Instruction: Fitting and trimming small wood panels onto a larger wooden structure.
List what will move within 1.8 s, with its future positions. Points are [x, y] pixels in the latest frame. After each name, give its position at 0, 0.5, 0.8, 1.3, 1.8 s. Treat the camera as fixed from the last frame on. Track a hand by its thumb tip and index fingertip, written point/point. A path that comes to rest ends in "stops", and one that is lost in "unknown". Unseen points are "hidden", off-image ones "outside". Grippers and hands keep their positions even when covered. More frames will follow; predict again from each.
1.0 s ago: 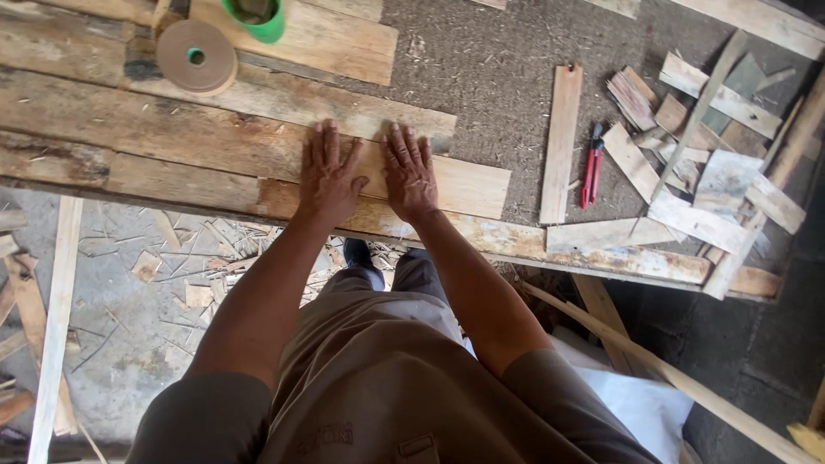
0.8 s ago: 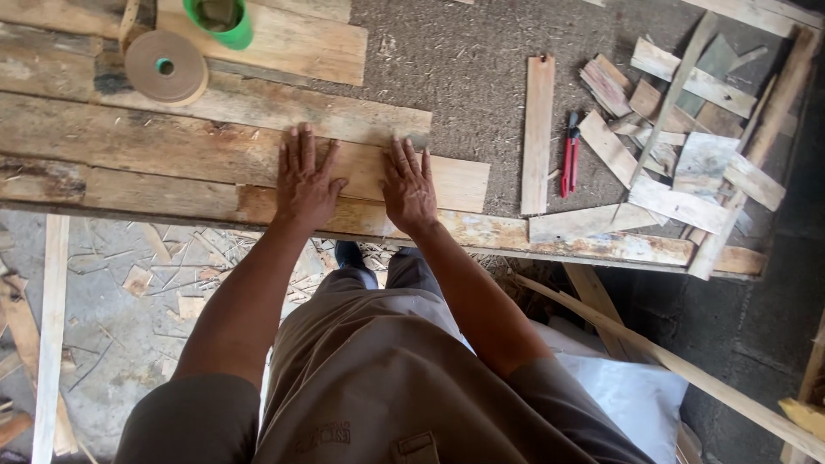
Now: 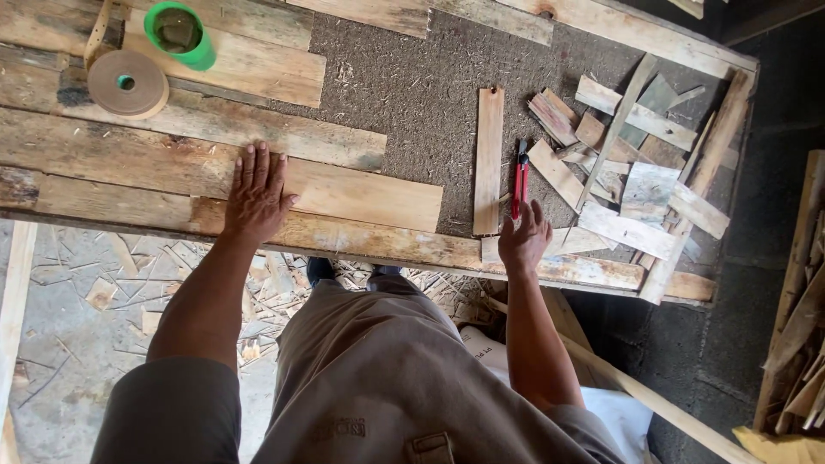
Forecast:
red utility knife: [520, 179] [516, 178] [509, 178] [512, 194] [424, 229]
left hand: [298, 194]/[281, 152] [290, 198]/[254, 156] [231, 215]/[228, 210] [125, 147]/[118, 141] [183, 120]/[89, 78]
right hand: [508, 219]/[523, 201] [510, 200]/[522, 198] [509, 198]/[526, 194] [516, 208]/[514, 206] [446, 250]/[447, 235]

